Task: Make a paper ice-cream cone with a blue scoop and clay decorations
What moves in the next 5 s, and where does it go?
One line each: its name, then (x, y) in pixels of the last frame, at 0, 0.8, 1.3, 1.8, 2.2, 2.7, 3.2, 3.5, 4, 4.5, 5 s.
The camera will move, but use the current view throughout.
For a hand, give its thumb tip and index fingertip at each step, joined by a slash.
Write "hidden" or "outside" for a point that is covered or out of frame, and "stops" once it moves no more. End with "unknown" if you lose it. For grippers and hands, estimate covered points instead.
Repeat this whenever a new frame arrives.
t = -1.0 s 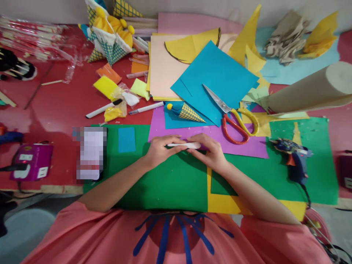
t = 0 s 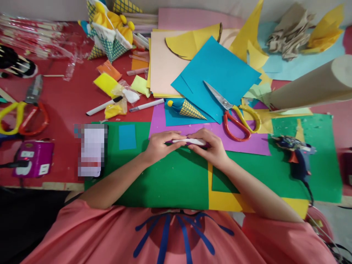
left hand: (185, 143)/(186, 140) (186, 145)/(188, 134) (186, 145)/(188, 136) (185, 146)/(186, 132) (182, 143)/(185, 136) (186, 146)/(188, 141) (187, 148)/(187, 139) (185, 143)/(186, 140) (187, 145)/(186, 141) (187, 144)/(187, 139) (188, 146)/(188, 137)

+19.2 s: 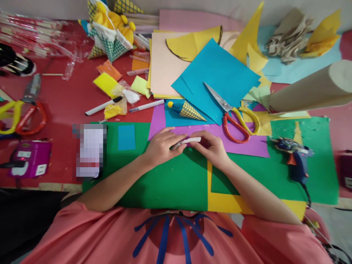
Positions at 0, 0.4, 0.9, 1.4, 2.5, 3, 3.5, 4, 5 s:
left hand: (186, 143)/(187, 138) (186, 144)/(186, 140) (186, 145)/(188, 142) (186, 145)/(185, 143) (187, 146)/(187, 143) (186, 145)/(185, 143) (187, 146)/(186, 145) (186, 145)/(184, 148) (186, 146)/(181, 153)
right hand: (190, 143)/(188, 136) (189, 144)/(189, 136) (189, 147)/(187, 138) (189, 148)/(188, 139) (188, 149)/(186, 141) (189, 148)/(187, 138) (189, 147)/(186, 145) (188, 149)/(186, 145) (187, 154)/(184, 144)

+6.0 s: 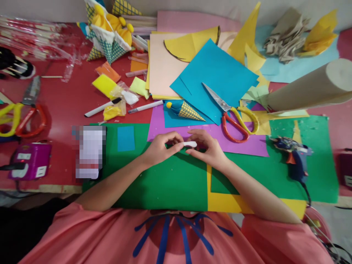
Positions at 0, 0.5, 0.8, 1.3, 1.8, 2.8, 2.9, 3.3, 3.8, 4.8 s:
right hand: (186, 152)/(186, 135) (186, 153)/(184, 141) (187, 149)/(185, 147) (187, 148)/(184, 144) (187, 150)/(184, 139) (188, 148)/(185, 140) (188, 148)/(185, 144) (187, 150)/(184, 137) (188, 150)/(184, 144) (187, 151)/(185, 139)

